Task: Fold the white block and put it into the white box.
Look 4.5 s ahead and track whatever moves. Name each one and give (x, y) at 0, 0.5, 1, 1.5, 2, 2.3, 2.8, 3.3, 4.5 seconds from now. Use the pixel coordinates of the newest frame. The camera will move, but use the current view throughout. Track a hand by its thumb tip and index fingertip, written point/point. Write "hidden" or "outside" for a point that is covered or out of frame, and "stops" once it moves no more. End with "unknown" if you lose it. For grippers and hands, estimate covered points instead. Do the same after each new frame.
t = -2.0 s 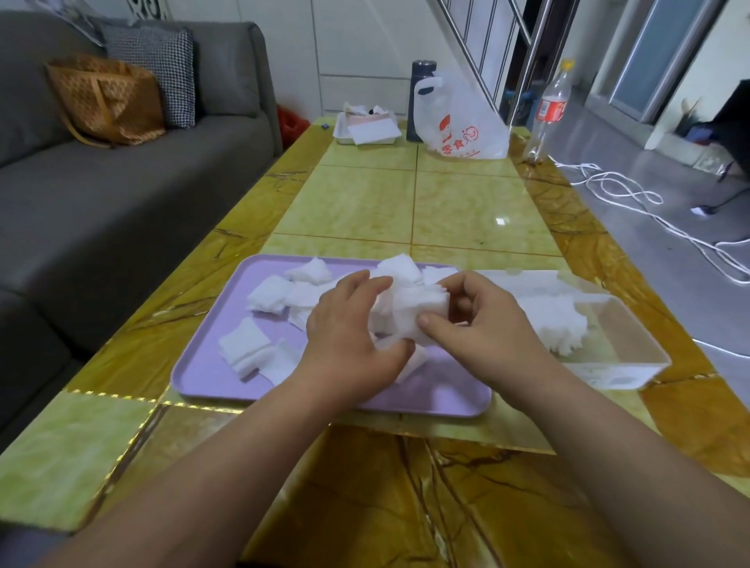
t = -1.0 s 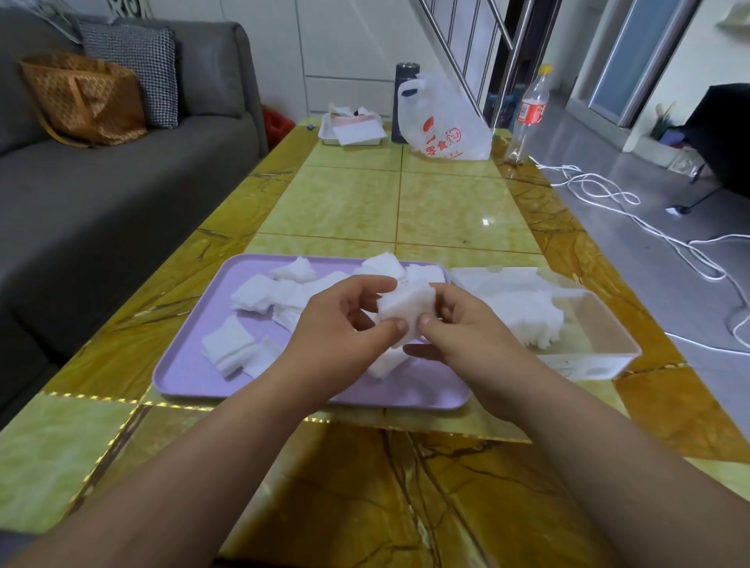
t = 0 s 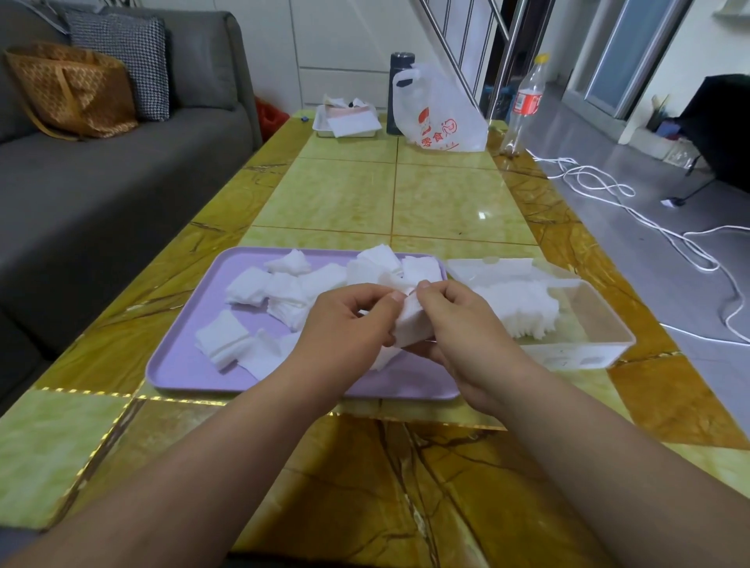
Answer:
white cotton pad stack: (410, 319) (409, 315) (430, 303) (433, 305) (402, 314) (403, 308) (394, 335) (390, 318) (572, 288)
white cotton pad: (386, 356) (386, 356) (389, 338) (385, 317) (398, 322) (400, 310) hidden hidden hidden
left hand: (395, 294)/(413, 306) (391, 310)/(403, 302) (387, 343)/(375, 319) (376, 333)/(383, 287) (380, 322)/(388, 289) (391, 314)/(379, 277) (391, 356)/(382, 346) (390, 332)/(386, 326) (534, 318)/(540, 303)
right hand: (420, 285)/(408, 302) (404, 300)/(403, 293) (441, 296)/(445, 282) (438, 314)/(439, 289) (417, 320)/(405, 298) (410, 340)/(399, 299) (396, 321)/(389, 295) (398, 312)/(385, 281) (565, 290)/(595, 284)

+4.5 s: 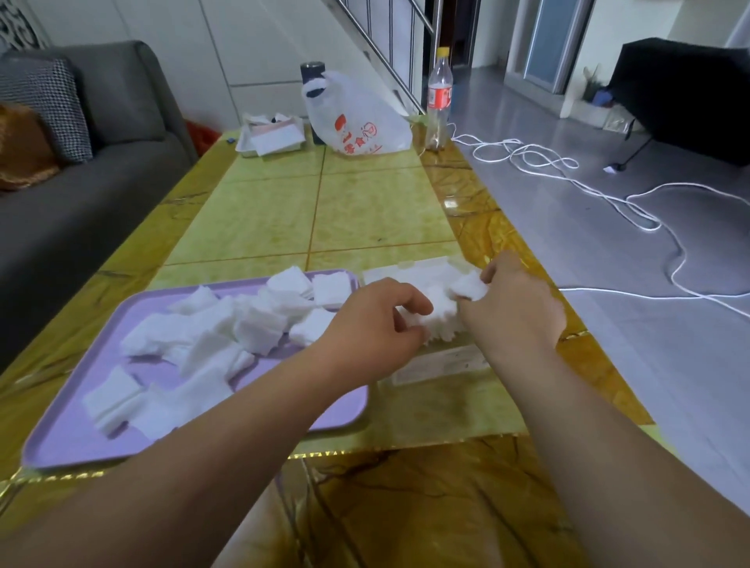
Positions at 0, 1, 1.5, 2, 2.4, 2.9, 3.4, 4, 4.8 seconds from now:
white cotton pad stack: (312, 327) (331, 334) (306, 367) (278, 347) (280, 341) (284, 337) (295, 341) (301, 346) (294, 348)
left hand: (425, 326)/(429, 310) (317, 353)/(333, 332) (307, 377)/(296, 341) (284, 359)/(276, 340) (269, 335)/(266, 336) (262, 326)/(268, 318) (272, 335)/(267, 335) (285, 348)/(282, 344) (297, 354)/(292, 337)
right hand: (461, 290)/(487, 280) (401, 318)/(419, 341) (320, 342)/(306, 341) (303, 364)/(295, 329) (303, 340)/(291, 333) (317, 330)/(303, 332) (310, 337)/(301, 327) (297, 350)/(302, 329) (315, 313)/(297, 321)

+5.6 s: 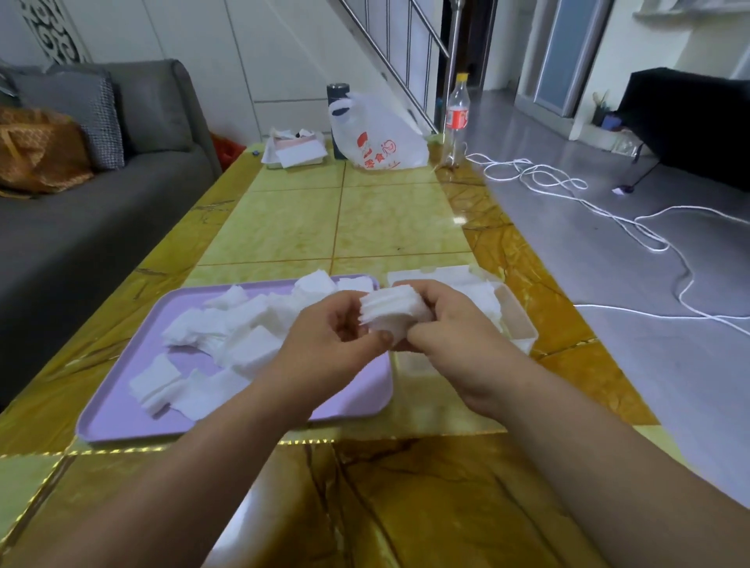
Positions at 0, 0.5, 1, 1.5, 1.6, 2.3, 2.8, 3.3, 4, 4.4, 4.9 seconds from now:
white cotton pad stack: (394, 312) (534, 270) (537, 280) (499, 289) (493, 289) (484, 307) hidden hidden hidden hidden hidden
left hand: (384, 335)/(388, 310) (457, 279)/(462, 274) (493, 308)/(509, 299) (471, 319)/(475, 324) (471, 321)/(473, 324) (476, 322)/(482, 303) (358, 334)/(369, 318) (292, 360)/(279, 317) (299, 358)/(305, 356) (283, 369)/(285, 332) (262, 323)/(261, 322)
right hand: (412, 342)/(388, 295) (538, 262)/(533, 265) (528, 280)/(538, 275) (501, 293)/(510, 283) (499, 297)/(506, 285) (489, 293)/(499, 308) (377, 308)/(376, 307) (306, 347)/(303, 290) (310, 332)/(319, 305) (329, 319)/(325, 319) (333, 308)/(328, 317)

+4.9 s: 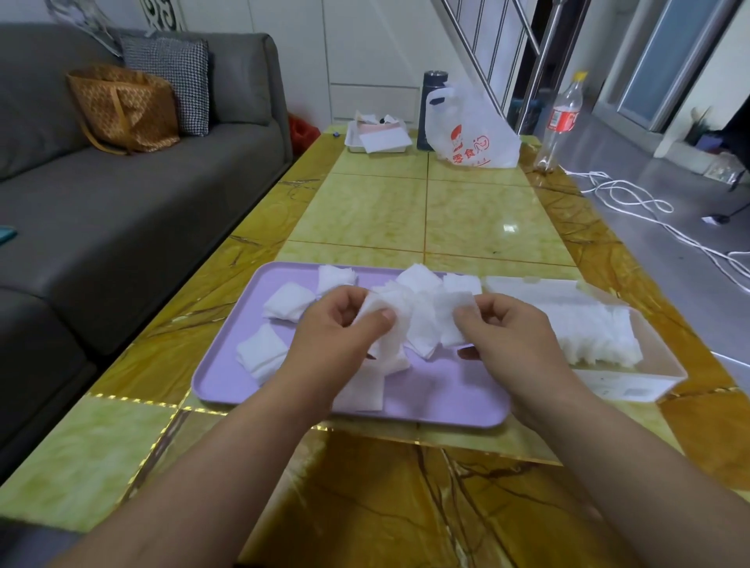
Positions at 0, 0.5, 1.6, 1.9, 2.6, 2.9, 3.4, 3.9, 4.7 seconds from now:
white cotton pad stack: (450, 319) (424, 317) (422, 334) (423, 341) (443, 332) (444, 335) (443, 337) (428, 330) (420, 340)
left hand: (389, 313)/(385, 312) (409, 326)/(407, 307) (435, 343)/(415, 344) (436, 351)/(429, 340) (382, 348)/(374, 334) (395, 354)/(390, 320) (392, 304)/(397, 297) (413, 331)/(415, 295) (414, 324)/(401, 314)
right hand: (460, 308)/(453, 317) (451, 326)/(454, 312) (417, 326)/(419, 315) (435, 320)/(426, 331) (449, 329)/(448, 331) (448, 330)/(447, 328) (448, 332)/(445, 330) (437, 331)/(433, 324) (422, 326)/(412, 340)

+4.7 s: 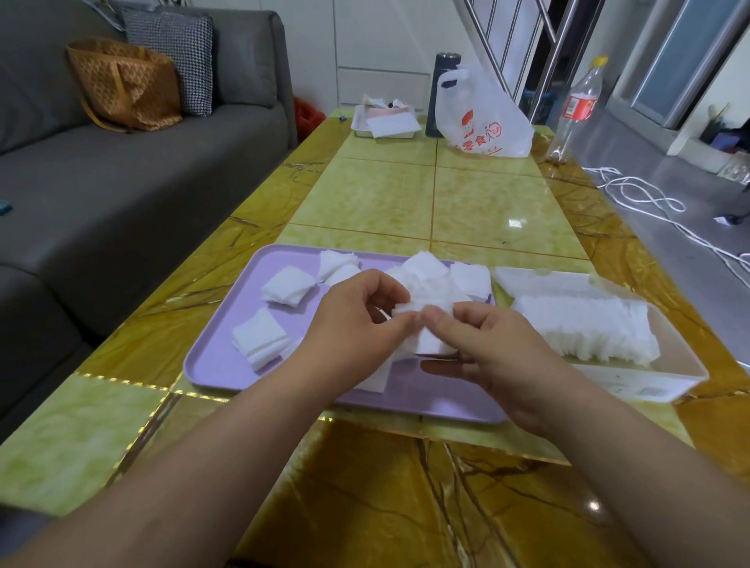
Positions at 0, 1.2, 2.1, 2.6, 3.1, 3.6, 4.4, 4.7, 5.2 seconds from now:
white cotton pad stack: (427, 328) (436, 322) (453, 327) (451, 330) (434, 337) (448, 325) (561, 305) (571, 331) (548, 328)
left hand: (420, 311)/(407, 300) (416, 313)/(418, 313) (377, 307)/(367, 298) (391, 321)/(385, 320) (433, 328)/(427, 319) (445, 312)/(424, 296) (558, 295)/(543, 319) (556, 341)/(543, 322) (540, 339)/(542, 324)
right hand: (429, 313)/(418, 328) (443, 333)/(443, 323) (446, 331)/(454, 320) (445, 330)/(451, 322) (448, 335)/(429, 324) (453, 327)/(442, 314) (578, 305)/(566, 307) (592, 334)/(649, 338) (540, 335)/(580, 339)

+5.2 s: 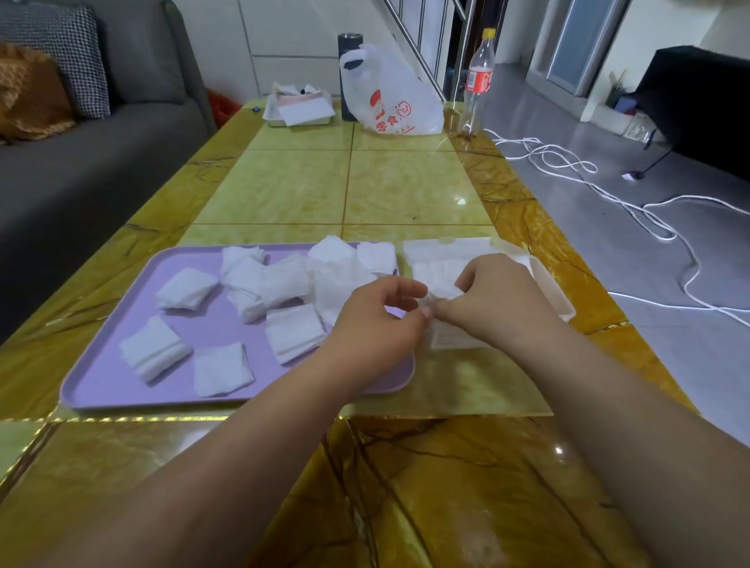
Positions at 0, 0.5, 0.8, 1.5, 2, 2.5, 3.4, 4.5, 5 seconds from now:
white cotton pad: (223, 369) (223, 369) (233, 368) (256, 367) (249, 345) (295, 328) (296, 342) (303, 324) (295, 349)
white cotton pad stack: (295, 331) (295, 331) (295, 342) (293, 367) (283, 369) (283, 369) (283, 369) hidden hidden
left hand: (428, 305)/(429, 291) (420, 315)/(418, 295) (305, 333)/(312, 330) (274, 368)/(267, 349) (263, 328)/(260, 330) (291, 322)/(297, 309) (304, 331)/(292, 320) (295, 330)/(302, 314) (298, 353)/(296, 333)
right hand: (430, 302)/(463, 300) (431, 281)/(459, 314) (298, 311)/(299, 319) (304, 358)/(310, 327) (322, 312)/(325, 313) (320, 317)/(313, 303) (320, 316)/(303, 328) (346, 318)/(343, 310) (325, 320)/(301, 325)

